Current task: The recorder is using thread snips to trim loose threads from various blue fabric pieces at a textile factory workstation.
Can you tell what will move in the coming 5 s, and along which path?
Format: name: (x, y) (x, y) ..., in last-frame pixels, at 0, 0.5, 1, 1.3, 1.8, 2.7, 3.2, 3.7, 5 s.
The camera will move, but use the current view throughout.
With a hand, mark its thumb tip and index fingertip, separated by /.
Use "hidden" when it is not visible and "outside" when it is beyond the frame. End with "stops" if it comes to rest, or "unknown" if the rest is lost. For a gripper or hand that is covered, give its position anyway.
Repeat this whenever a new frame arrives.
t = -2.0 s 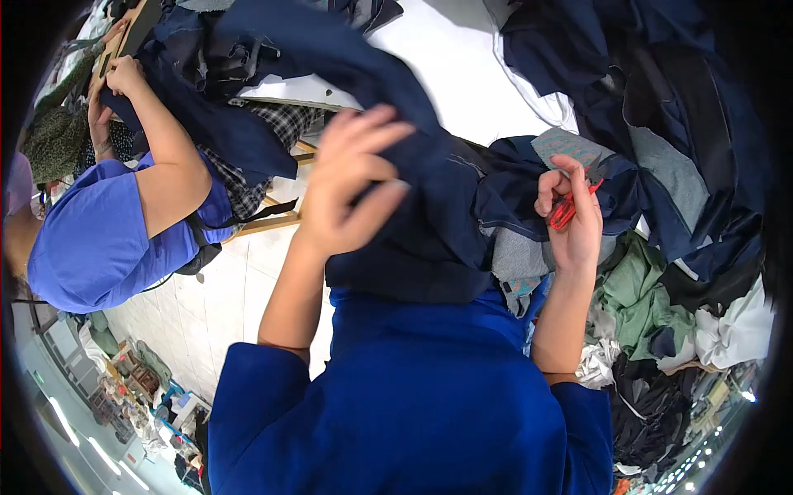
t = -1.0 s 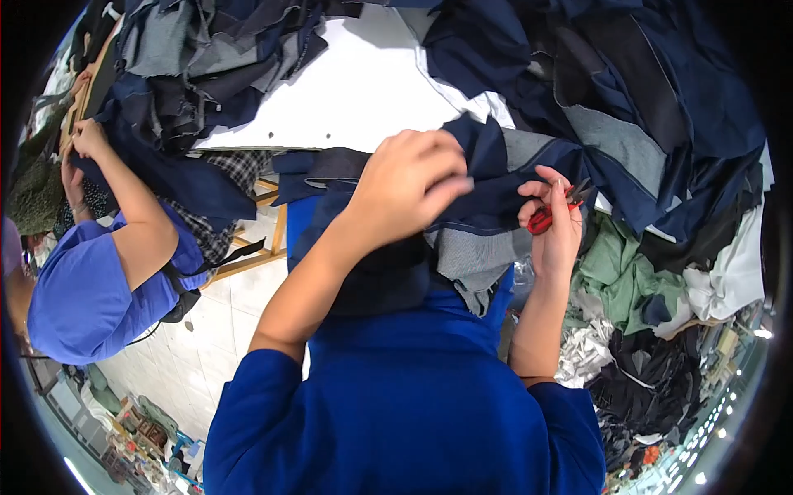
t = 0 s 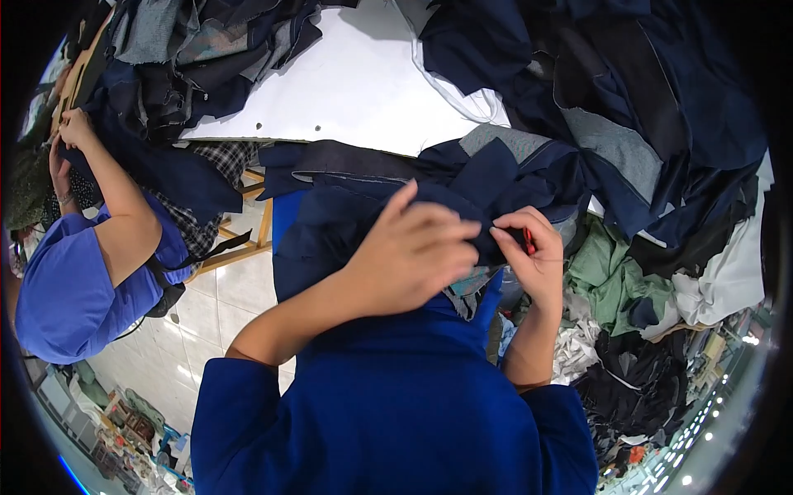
red thread snips: (529, 240) (542, 253) (513, 241) (503, 234) (505, 235) (499, 236) (496, 237) (496, 244) (498, 245)
navy trousers with grey pockets: (428, 204) (432, 219) (423, 223) (423, 232) (426, 238) (425, 238) (423, 238) (427, 244) (425, 256)
left hand: (452, 271)/(471, 257) (456, 221)/(454, 209) (452, 201)/(464, 191) (455, 201)/(468, 188) (456, 207)/(471, 194) (454, 195)/(468, 192) (452, 195)/(465, 192) (456, 197)/(467, 195) (457, 212)/(470, 208)
right hand: (497, 232)/(500, 225) (507, 230)/(514, 222) (482, 255)/(508, 207) (483, 238)/(494, 196) (490, 239)/(497, 201) (479, 239)/(499, 191) (477, 238)/(505, 187) (482, 231)/(491, 210) (482, 235)/(487, 213)

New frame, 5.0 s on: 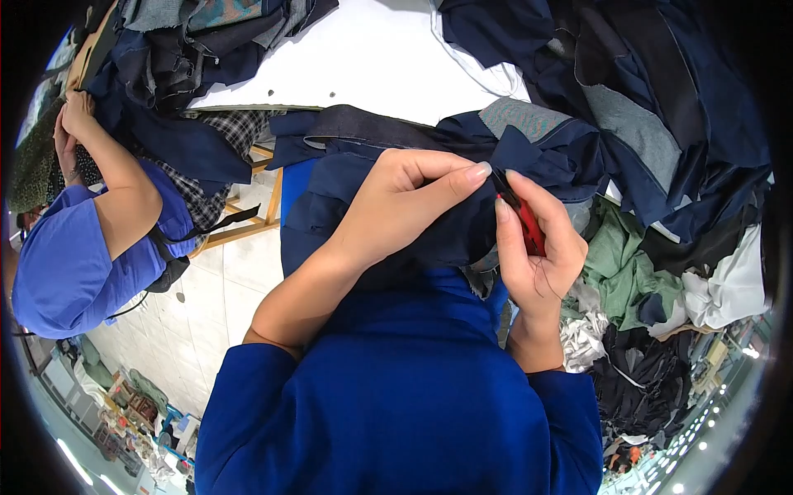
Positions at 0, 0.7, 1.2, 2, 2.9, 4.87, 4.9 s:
red thread snips: (522, 215) (547, 185) (546, 206) (537, 228) (531, 236) (543, 228) (541, 228)
navy trousers with grey pockets: (444, 223) (443, 242) (446, 224) (438, 232) (438, 242) stops
left hand: (479, 177)/(492, 175) (487, 224)/(494, 209) (473, 184)/(490, 179) (473, 185)/(490, 182) (469, 196)/(488, 191) stops
right hand: (504, 205)/(511, 180) (515, 195)/(516, 184) (570, 199)/(560, 146) (508, 228)/(532, 175) (505, 234)/(529, 183) (529, 223)/(552, 173) (518, 231)/(538, 182)

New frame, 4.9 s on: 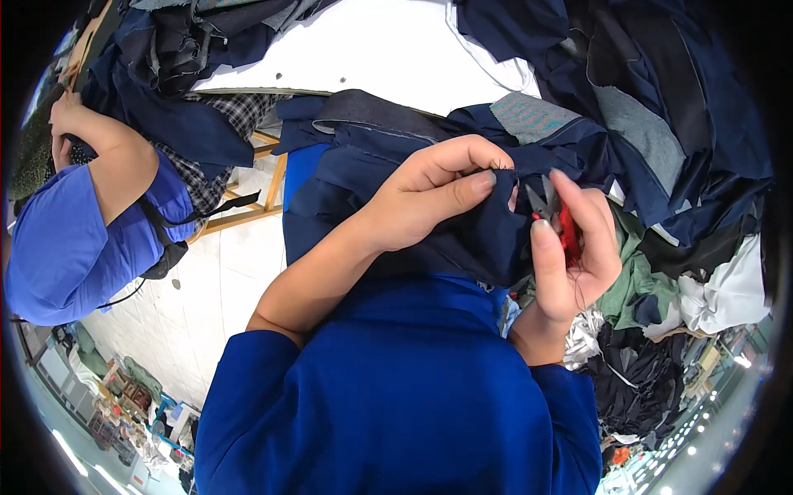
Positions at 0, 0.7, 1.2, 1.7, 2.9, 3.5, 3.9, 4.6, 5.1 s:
red thread snips: (556, 220) (610, 198) (572, 249) (555, 278) (526, 195) (530, 191) (603, 192) (641, 184) (435, 191)
navy trousers with grey pockets: (449, 229) (449, 246) (470, 235) (457, 248) (464, 229) (466, 235) (479, 233) (459, 200) (400, 177)
left hand: (488, 182)/(509, 181) (506, 217)/(523, 220) (488, 200)/(501, 188) (501, 218)/(510, 193) (487, 163)/(481, 114) (489, 168)/(490, 122) (494, 185)/(501, 135) (449, 150)/(443, 108) (376, 168)/(381, 152)
right hand: (534, 222)/(556, 175) (596, 172)/(569, 158) (530, 195)/(542, 192) (522, 216)/(537, 214) (520, 212)/(534, 193) (521, 202)/(541, 187) (572, 169)/(572, 162) (638, 166)/(620, 170) (436, 223)/(445, 188)

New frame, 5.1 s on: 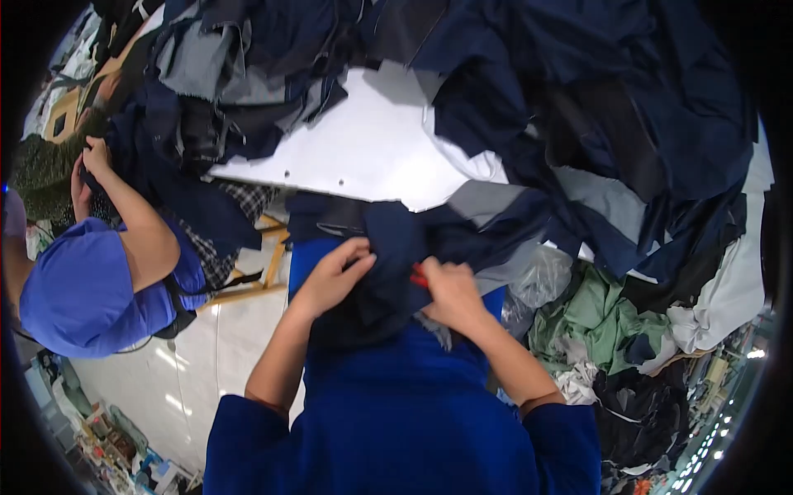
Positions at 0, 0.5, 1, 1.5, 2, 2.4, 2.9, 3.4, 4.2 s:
red thread snips: (420, 277) (572, 154) (683, 40) (559, 9) (468, 174) (466, 176) (464, 178) (467, 174) (490, 169)
navy trousers with grey pockets: (390, 266) (566, 50) (589, 8) outside (579, 18) stops
navy trousers with dark waistband: (471, 87) (471, 87) (471, 87) (471, 87) (452, 28) (478, 61) (481, 70) stops
navy trousers with grey pockets: hidden hidden hidden hidden hidden hidden outside outside (237, 15)
left hand: (370, 260)/(374, 246) (387, 297)/(394, 270) (497, 475)/(470, 445) (516, 468)/(500, 455) (412, 50)/(402, 26) (556, 117)/(550, 117) (460, 1)/outside (394, 39)/(385, 41) (185, 25)/(181, 16)

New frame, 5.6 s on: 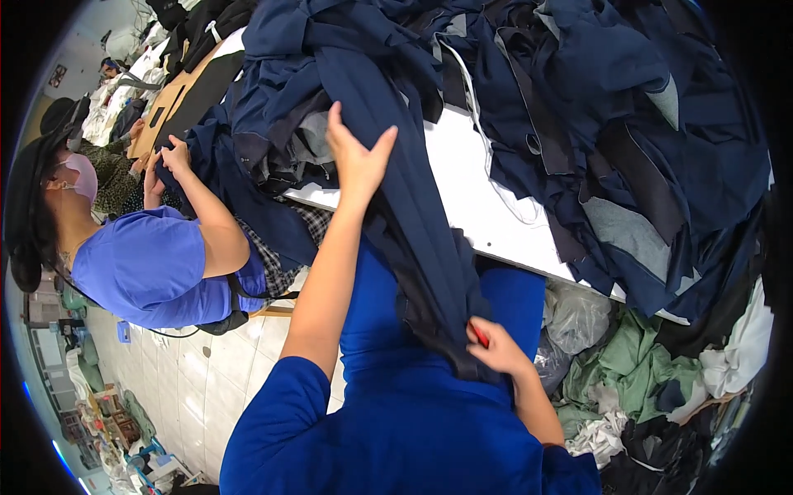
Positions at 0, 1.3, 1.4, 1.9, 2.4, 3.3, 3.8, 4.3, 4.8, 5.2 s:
red thread snips: (480, 334) (528, 303) (558, 300) (507, 241) (533, 280) (558, 302) (544, 298) (559, 322) (578, 314) (576, 311)
navy trousers with grey pockets: (421, 247) (422, 309) (433, 306) (449, 306) (453, 307) (445, 313) (453, 315) (454, 306) (435, 299) (428, 303)
left hand: (384, 129)/(342, 104) (395, 219)/(387, 205) (417, 221)/(409, 213) (493, 318)/(499, 308) (477, 221)/(470, 217) (493, 286)/(499, 272) (464, 272)/(478, 276) (493, 318)/(498, 292) (418, 487)/(507, 478) (403, 491)/(500, 477)
right hand: (468, 348)/(478, 341) (503, 298)/(518, 312) (536, 289)/(546, 305) (489, 240)/(511, 224) (516, 267)/(527, 257) (522, 288)/(537, 305) (509, 296)/(530, 302) (519, 307)/(537, 320) (539, 302)/(557, 318) (539, 299)/(555, 314)

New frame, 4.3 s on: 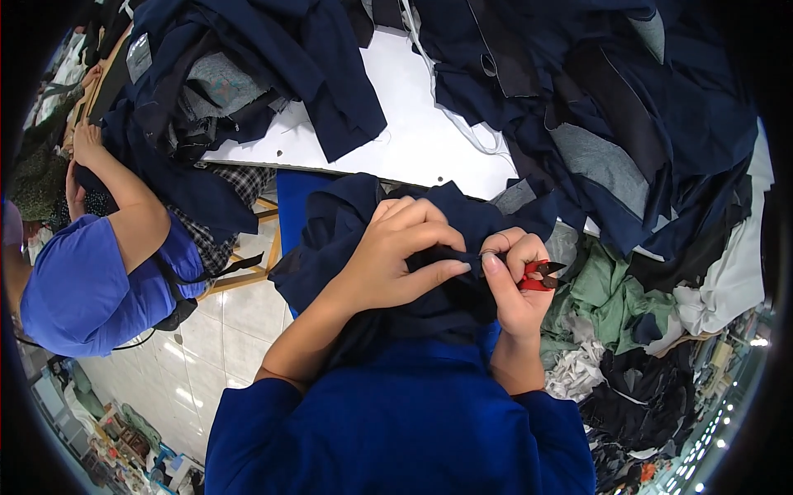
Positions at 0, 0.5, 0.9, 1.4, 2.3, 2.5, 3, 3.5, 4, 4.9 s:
red thread snips: (537, 276) (560, 268) (557, 264) (558, 264) (557, 270) (554, 269) (553, 271) (548, 264) (548, 266) (554, 269)
navy trousers with grey pockets: (403, 266) (383, 263) (378, 266) (377, 268) (378, 270) (376, 271) (374, 273) (389, 267) stops
left hand: (454, 273)/(456, 242) outside outside outside outside outside outside outside outside unknown
right hand: (485, 260)/(509, 275) (510, 253)/(534, 270) (509, 249)/(531, 266) (512, 250)/(533, 266) (514, 254)/(536, 272) (510, 254)/(531, 270) (508, 257)/(531, 272) (498, 253)/(523, 271) (499, 256)/(523, 271) (506, 257)/(529, 275)

